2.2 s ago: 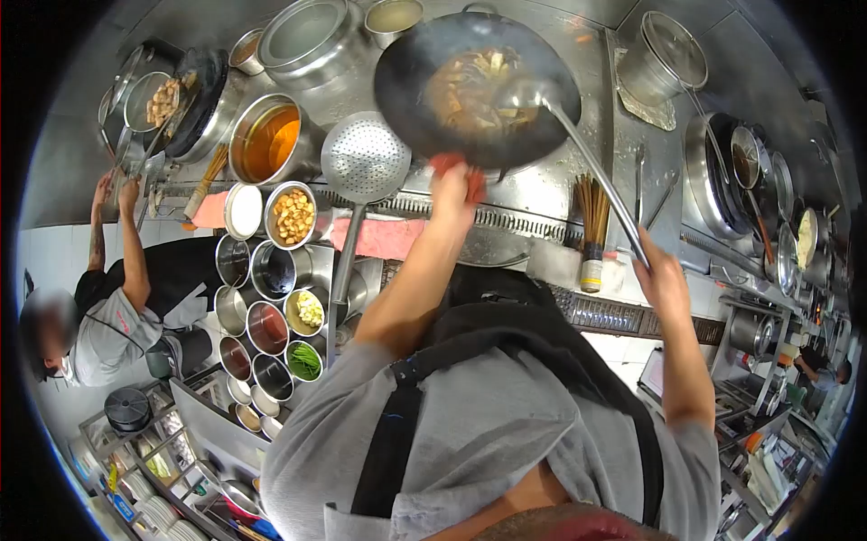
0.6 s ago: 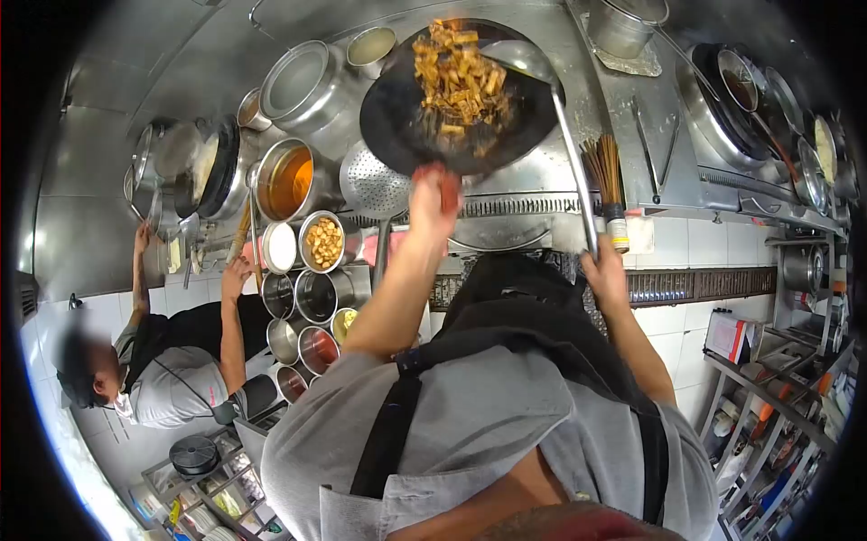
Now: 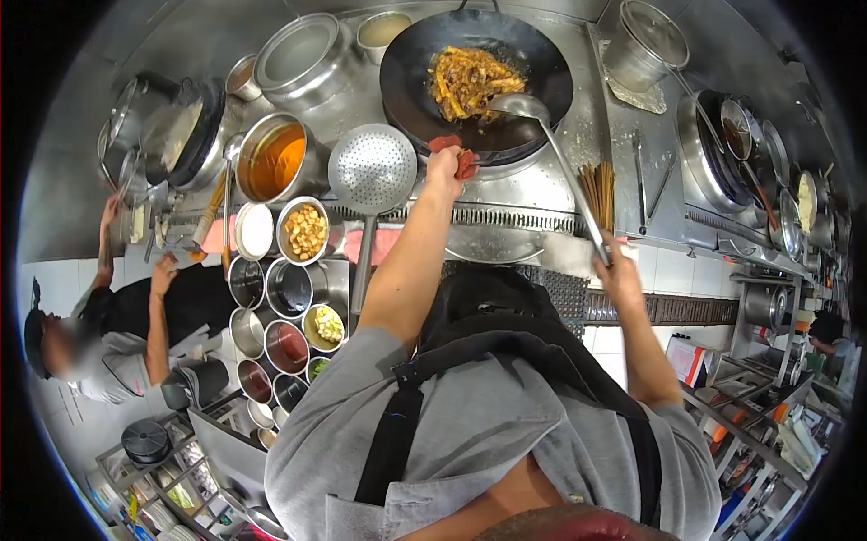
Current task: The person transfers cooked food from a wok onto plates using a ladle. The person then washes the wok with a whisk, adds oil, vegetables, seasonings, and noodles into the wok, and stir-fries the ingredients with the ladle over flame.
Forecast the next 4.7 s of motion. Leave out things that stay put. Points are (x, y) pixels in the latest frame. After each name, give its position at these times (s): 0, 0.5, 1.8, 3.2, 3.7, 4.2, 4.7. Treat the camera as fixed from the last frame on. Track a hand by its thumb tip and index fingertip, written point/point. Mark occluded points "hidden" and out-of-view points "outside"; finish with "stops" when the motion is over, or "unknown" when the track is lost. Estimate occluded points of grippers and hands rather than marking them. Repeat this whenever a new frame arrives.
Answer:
black wok: (475, 84) (473, 109) (515, 101) (468, 76) (448, 105) (479, 117) (512, 121)
long steel ladle with wooden grip: (566, 173) (549, 154) (597, 186) (542, 200) (571, 195) (577, 172) (595, 184)
red cloth: (454, 156) (448, 184) (448, 177) (455, 157) (443, 176) (436, 198) (435, 200)
brown stir-fried food: (473, 83) (469, 102) (511, 101) (463, 76) (439, 123) (473, 103) (509, 117)
left hand: (461, 148)/(460, 142) (456, 179)/(455, 172) (451, 165)/(451, 156) (461, 149)/(462, 144) (449, 165)/(446, 155) (436, 187)/(442, 181) (436, 199)/(441, 191)
right hand: (598, 260)/(603, 234) (594, 216)/(594, 189) (595, 286)/(601, 275) (572, 285)/(578, 269) (642, 288)/(638, 251) (600, 276)/(607, 255) (591, 292)/(597, 283)

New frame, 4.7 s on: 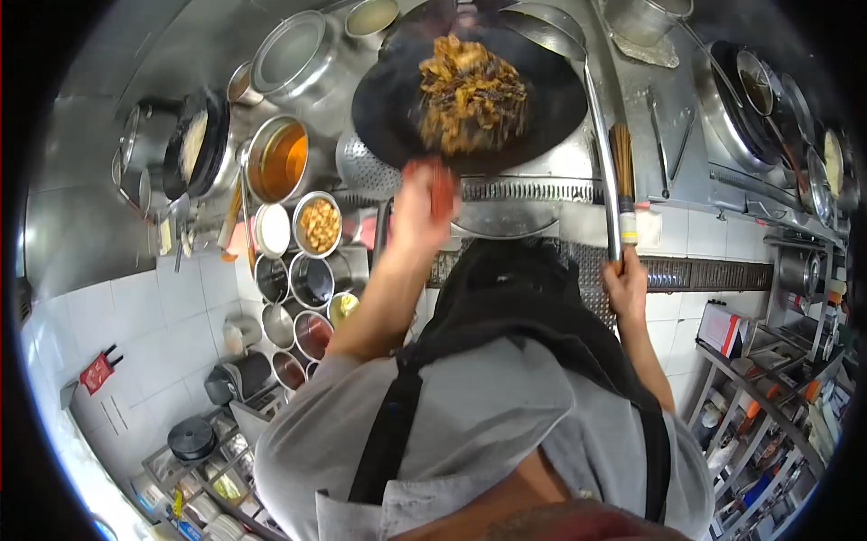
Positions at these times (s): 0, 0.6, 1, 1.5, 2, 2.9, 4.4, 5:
black wok: (470, 99) (454, 68) (428, 90) (428, 75) (437, 51) (394, 251) (417, 79) (391, 90)
long steel ladle with wooden grip: (603, 149) (605, 134) (605, 140) (598, 138) (579, 123) (348, 381) (538, 81) (567, 146)
red cloth: (432, 183) (444, 148) (428, 174) (428, 157) (449, 135) (437, 342) (432, 158) (443, 159)
brown stir-fried food: (470, 95) (470, 85) (466, 88) (465, 84) (467, 57) (470, 58) (470, 58) (456, 93)
left hand: (434, 182)/(438, 173) (447, 137)/(450, 132) (429, 163)/(429, 152) (429, 147)/(435, 143) (450, 123)/(452, 120) (439, 340)/(431, 334) (426, 139)/(441, 146) (446, 149)/(442, 135)
right hand: (607, 266)/(613, 256) (609, 240)/(614, 237) (603, 245)/(608, 242) (600, 242)/(604, 239) (598, 232)/(603, 222) (389, 364)/(369, 355) (587, 167)/(585, 129) (665, 253)/(652, 207)

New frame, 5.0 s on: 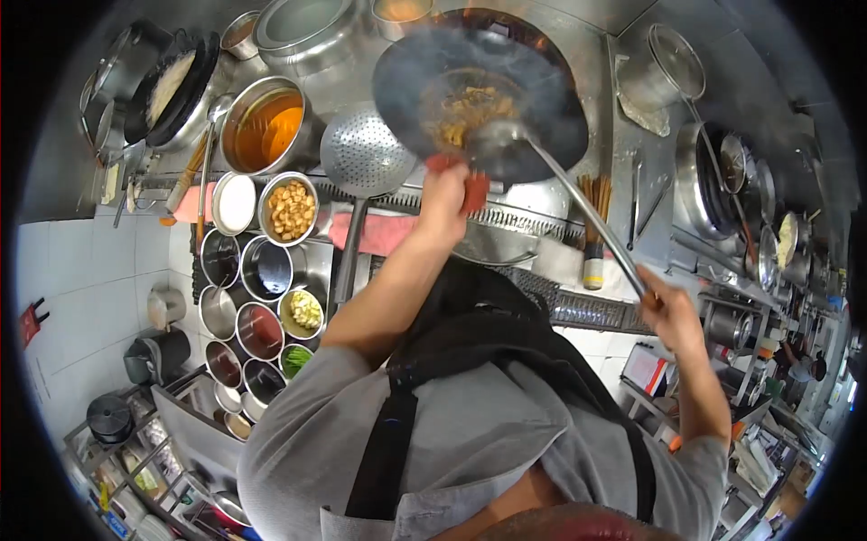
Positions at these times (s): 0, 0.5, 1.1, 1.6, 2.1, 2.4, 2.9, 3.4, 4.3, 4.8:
black wok: (480, 104) (518, 120) (524, 99) (516, 95) (621, 238) (688, 372) (662, 443) (630, 496) (601, 487) (600, 489)
long steel ladle with wooden grip: (580, 200) (577, 176) (576, 175) (588, 182) (654, 260) (624, 350) (608, 472) (555, 527) (422, 524) (412, 540)
red cloth: (461, 180) (448, 195) (457, 163) (456, 170) (484, 243) (533, 339) (580, 382) (597, 400) (606, 387) (601, 390)
brown stir-fried food: (471, 114) (488, 96) (490, 97) (496, 91) (531, 122) (609, 213) (633, 386) (599, 463) (583, 443) (580, 442)
left hand: (467, 171)/(465, 156) (452, 185)/(455, 178) (461, 158)/(468, 156) (459, 169)/(464, 163) (495, 243)/(496, 227) (539, 348)/(545, 322) (582, 389)/(592, 375) (595, 406)/(595, 403) (602, 392)/(603, 390) (599, 394)/(598, 393)
right hand: (645, 308)/(642, 269) (603, 282)/(610, 251) (579, 275)/(584, 260) (578, 277)/(585, 267) (612, 356)/(640, 330) (598, 416)/(609, 380) (576, 507)/(584, 485) outside/(524, 527) (403, 496)/(400, 507) (386, 509)/(388, 525)

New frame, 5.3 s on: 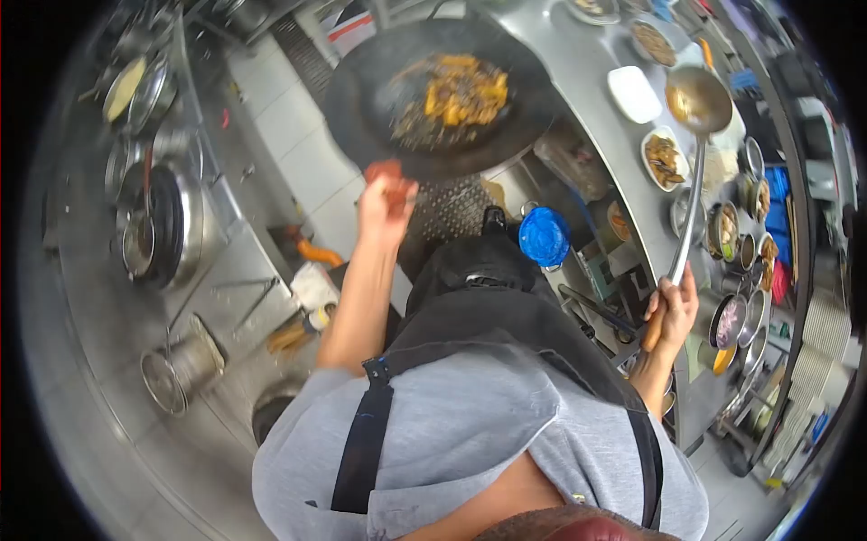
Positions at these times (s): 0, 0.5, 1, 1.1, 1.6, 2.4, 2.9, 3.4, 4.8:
black wok: (440, 99) (369, 115) (367, 155) (380, 161) (482, 107) (519, 82) (496, 92) (442, 115) hidden
long steel ladle with wooden grip: (692, 206) (547, 146) (422, 200) (439, 206) (569, 173) (679, 165) (683, 166) (642, 173) (670, 167)
red cloth: (389, 181) (363, 203) (354, 222) (362, 235) (416, 194) (445, 162) (430, 176) (394, 207) hidden
brown stir-fried food: (461, 95) (395, 95) (382, 148) (395, 156) (511, 93) (649, 81) (634, 94) stops
left hand: (395, 180)/(396, 174) (370, 200)/(362, 189) (359, 219)/(353, 212) (366, 233)/(363, 224) (425, 198)/(421, 177) (456, 166)/(451, 147) (440, 178)/(432, 162) (403, 206)/(395, 192) unknown
right hand: (667, 281)/(681, 257) (567, 250)/(576, 204) (463, 235)/(452, 220) (481, 250)/(472, 233) (586, 254)/(582, 220) (671, 235)/(678, 209) (669, 233)/(686, 204) (639, 256)/(647, 221) (664, 245)/(681, 208)

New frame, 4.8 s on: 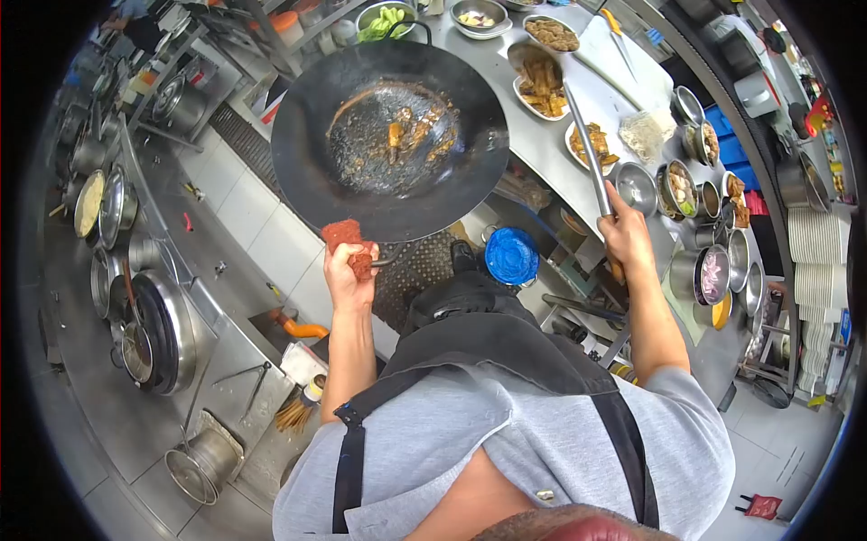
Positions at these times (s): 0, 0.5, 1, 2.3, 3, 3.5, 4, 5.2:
black wok: hidden (366, 163) (351, 193) (339, 234) (347, 211) (403, 155) (347, 168) (291, 378)
long steel ladle with wooden grip: (587, 149) (593, 156) (427, 213) (421, 263) (396, 254) (600, 218) (631, 214) (363, 278)
red cloth: hidden (338, 262) (331, 284) (332, 309) (333, 289) (341, 261) (304, 279) (375, 474)
right hand: (605, 225)/(611, 184) (591, 211)/(600, 188) (498, 264)/(479, 230) (492, 293)/(472, 279) (463, 291)/(440, 270) (615, 312)/(611, 270) (611, 294)/(628, 266) (461, 271)/(449, 260)

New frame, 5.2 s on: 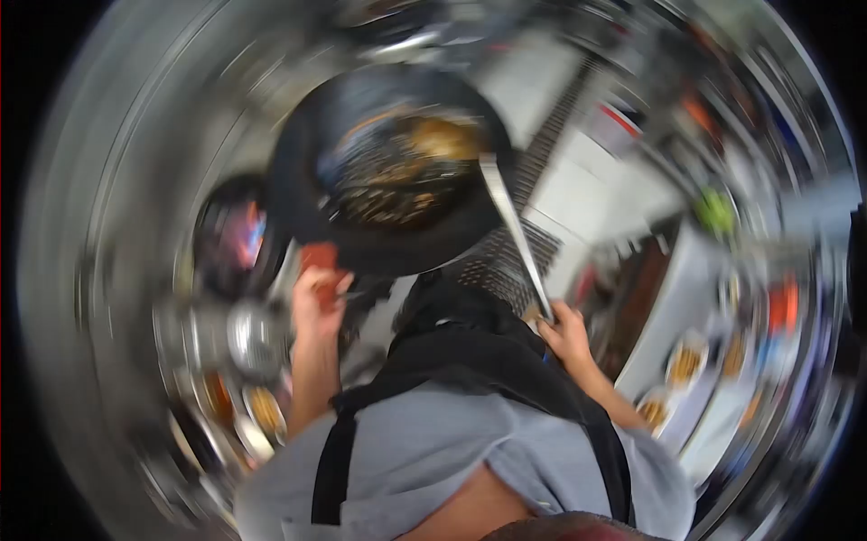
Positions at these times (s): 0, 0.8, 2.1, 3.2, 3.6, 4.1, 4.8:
black wok: (390, 169) (250, 228) (240, 227) stops
long steel ladle with wooden grip: (515, 230) (176, 248) (177, 237) (162, 317) (196, 211) (230, 240) (196, 271)
red cloth: (320, 268) (272, 268) (297, 348) (307, 346) stops
bamboo wok whisk: (351, 180) (351, 180) (351, 180) (351, 180) (351, 180) (351, 172) (245, 208)
left hand: (326, 272)/(323, 265) (256, 266)/(262, 262) (304, 343)/(287, 358) (407, 391)/(408, 387) (316, 340)/(318, 338) (271, 249)/(267, 254) (192, 303)/(196, 306)
right hand: (539, 321)/(545, 308) (192, 229)/(187, 225) (187, 222)/(191, 225) (166, 307)/(168, 306) (213, 201)/(214, 200) (314, 176)/(307, 163) (253, 176)/(239, 176)

